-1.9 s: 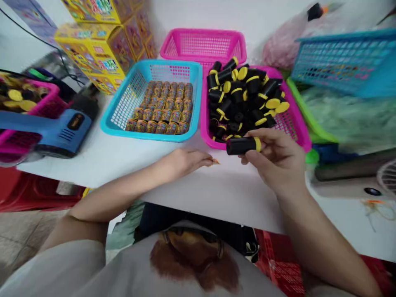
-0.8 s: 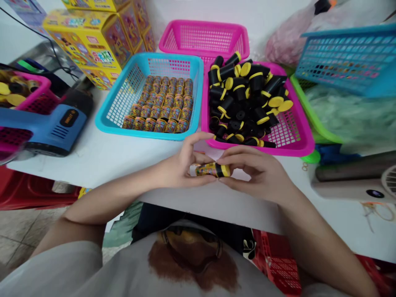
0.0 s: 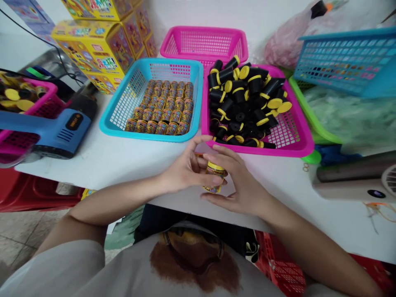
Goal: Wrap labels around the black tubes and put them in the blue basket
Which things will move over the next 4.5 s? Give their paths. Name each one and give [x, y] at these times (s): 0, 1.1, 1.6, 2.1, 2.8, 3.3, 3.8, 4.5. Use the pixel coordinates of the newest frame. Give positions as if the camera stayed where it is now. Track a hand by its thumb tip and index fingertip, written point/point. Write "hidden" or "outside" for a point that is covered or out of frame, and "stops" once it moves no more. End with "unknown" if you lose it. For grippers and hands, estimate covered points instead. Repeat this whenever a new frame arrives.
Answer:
black tube with yellow cap: [215, 173] [206, 169] hidden hidden hidden hidden hidden hidden
yellow printed label sleeve: [213, 179] [201, 173] hidden hidden hidden hidden hidden hidden
black tube with yellow cap: hidden hidden [216, 126] [223, 124] [280, 133] [243, 149] [228, 162] [214, 168]
yellow printed label sleeve: hidden hidden [197, 157] [197, 157] [197, 161] [208, 167] [213, 168] [206, 171]
left hand: [220, 183]/[213, 138] [222, 182]/[211, 158] [152, 92]/[148, 86] [166, 86]/[166, 74] [189, 169]/[202, 164] [217, 173]/[217, 154] [211, 172]/[215, 143] [218, 180]/[210, 146]
right hand: [204, 194]/[206, 156] [207, 178]/[196, 179] [210, 134]/[208, 127] [215, 136]/[216, 119] [252, 140]/[282, 119] [241, 153]/[242, 132] [229, 165]/[226, 148] [220, 173]/[224, 161]

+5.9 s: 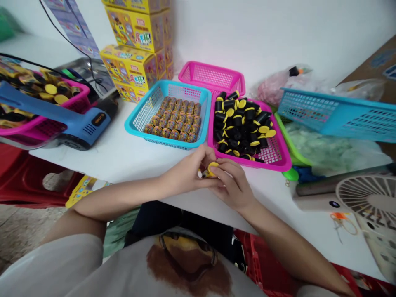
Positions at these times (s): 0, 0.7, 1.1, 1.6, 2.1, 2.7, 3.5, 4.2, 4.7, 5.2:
black tube with yellow cap: [211, 171] [161, 99] hidden hidden hidden hidden hidden hidden hidden hidden
yellow printed label sleeve: [207, 173] [162, 99] hidden hidden hidden hidden hidden hidden hidden hidden
black tube with yellow cap: hidden [218, 137] [244, 137] [238, 151] [238, 155] [235, 164] [214, 169] [214, 160] [210, 170] [209, 174]
yellow printed label sleeve: hidden [199, 164] [199, 164] [199, 163] [207, 170] [212, 171] [210, 169] [211, 161] [207, 173] [205, 176]
left hand: [222, 182]/[212, 163] [164, 109]/[162, 103] [175, 109]/[180, 104] [194, 173]/[207, 173] [212, 176]/[214, 176] [215, 168]/[210, 175] [215, 179]/[221, 147] [223, 170]/[208, 132] [219, 183]/[218, 156] unknown
right hand: [209, 179]/[209, 168] [217, 141]/[213, 133] [236, 145]/[247, 131] [236, 157]/[241, 151] [236, 161]/[241, 151] [240, 168]/[240, 156] [219, 179]/[220, 163] [211, 178]/[222, 157] [208, 181]/[211, 166] [214, 185]/[207, 178]

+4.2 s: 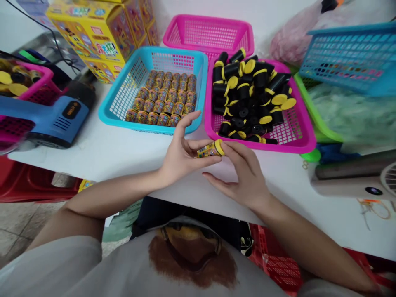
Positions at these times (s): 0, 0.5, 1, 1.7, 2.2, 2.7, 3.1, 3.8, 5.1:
black tube with yellow cap: [211, 149] [207, 162] [206, 168] [188, 57] [193, 78] hidden hidden hidden hidden
yellow printed label sleeve: [207, 151] [204, 166] [201, 171] [189, 57] [193, 78] hidden hidden hidden hidden
black tube with yellow cap: hidden hidden hidden hidden hidden [254, 132] [256, 135] [244, 150] [218, 164]
yellow printed label sleeve: hidden hidden hidden [196, 150] [196, 150] [197, 148] [198, 158] [217, 164] [210, 166]
left hand: [223, 163]/[202, 113] [219, 176]/[217, 144] unknown
right hand: [210, 171]/[221, 145] [206, 175]/[207, 158] [213, 180]/[204, 172] [235, 115]/[231, 102] [234, 110]/[228, 113] [242, 140]/[254, 135] [245, 142]/[257, 131] [247, 153]/[237, 160] [222, 171]/[220, 158]

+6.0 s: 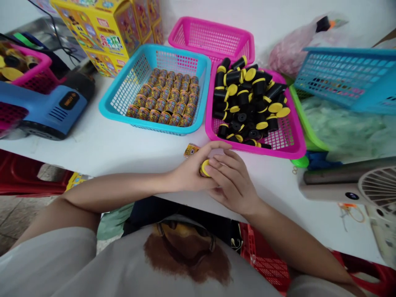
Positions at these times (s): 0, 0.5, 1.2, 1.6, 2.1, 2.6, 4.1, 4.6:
black tube with yellow cap: [206, 168] [205, 171] [183, 60] [187, 79] hidden hidden hidden hidden
yellow printed label sleeve: [202, 171] [202, 172] [184, 63] [188, 80] hidden hidden hidden hidden
black tube with yellow cap: hidden hidden hidden [233, 99] [267, 123] [272, 122] [218, 160] [217, 150]
yellow printed label sleeve: hidden hidden [193, 151] [193, 151] [198, 153] [193, 152] [208, 161] [212, 152]
left hand: [219, 181]/[230, 150] [220, 190]/[235, 150] [196, 76]/[188, 71] [190, 89]/[185, 88] [193, 158]/[199, 157] [189, 161]/[204, 157] [216, 171]/[224, 140] [224, 165]/[211, 126]
right hand: [205, 183]/[198, 174] [209, 186]/[199, 183] [225, 110]/[222, 93] [227, 106]/[225, 93] [258, 130]/[284, 113] [261, 129]/[290, 112] [221, 171]/[229, 143] [207, 171]/[221, 150]

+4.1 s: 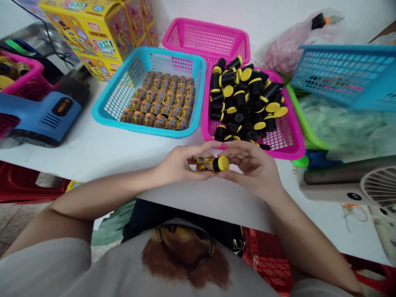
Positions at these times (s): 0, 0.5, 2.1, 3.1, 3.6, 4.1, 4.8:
black tube with yellow cap: [215, 164] [214, 154] [177, 52] hidden hidden hidden hidden
yellow printed label sleeve: [205, 165] [208, 155] [177, 53] hidden hidden hidden hidden
black tube with yellow cap: hidden hidden [220, 130] [262, 131] [266, 132] [236, 152] [224, 159]
yellow printed label sleeve: hidden hidden [190, 155] [192, 154] [196, 165] [205, 155] [200, 159]
left hand: [214, 175]/[221, 142] [220, 170]/[207, 129] [193, 78]/[180, 58] [184, 160]/[194, 159] [192, 163]/[201, 161] [212, 152]/[211, 145] [203, 149]/[199, 164]
right hand: [218, 176]/[225, 147] [205, 175]/[217, 154] [211, 134]/[220, 131] [252, 133]/[268, 118] [257, 133]/[271, 121] [231, 156]/[245, 148] [221, 167]/[226, 152]

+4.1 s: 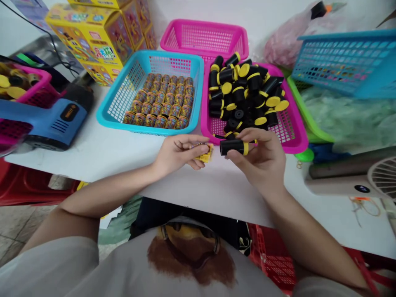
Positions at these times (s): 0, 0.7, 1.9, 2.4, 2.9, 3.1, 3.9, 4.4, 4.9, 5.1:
black tube with yellow cap: [235, 148] [223, 155] [205, 157] [202, 164] [203, 163] [198, 158] hidden hidden hidden hidden
yellow printed label sleeve: [205, 153] [200, 157] [203, 159] [200, 166] [200, 165] [193, 156] hidden hidden hidden hidden
black tube with yellow cap: hidden hidden hidden hidden hidden hidden [228, 130] [238, 121] [274, 131] [264, 140]
yellow printed label sleeve: hidden hidden hidden hidden hidden hidden [195, 159] [195, 159] [192, 187] [187, 194]
left hand: [211, 149]/[211, 143] [202, 146]/[200, 161] [222, 171]/[210, 143] [217, 177]/[213, 149] [218, 179]/[209, 145] [216, 176]/[203, 138] [178, 78]/[163, 75] [189, 122]/[194, 122] [184, 208]/[197, 199] [181, 210]/[191, 201]
right hand: [230, 152]/[243, 143] [220, 162]/[224, 147] [204, 169]/[202, 152] [202, 180]/[197, 167] [204, 178]/[200, 170] [205, 169]/[204, 165] [219, 139]/[220, 129] [231, 133]/[240, 121] [260, 141]/[271, 119] [252, 148]/[257, 123]

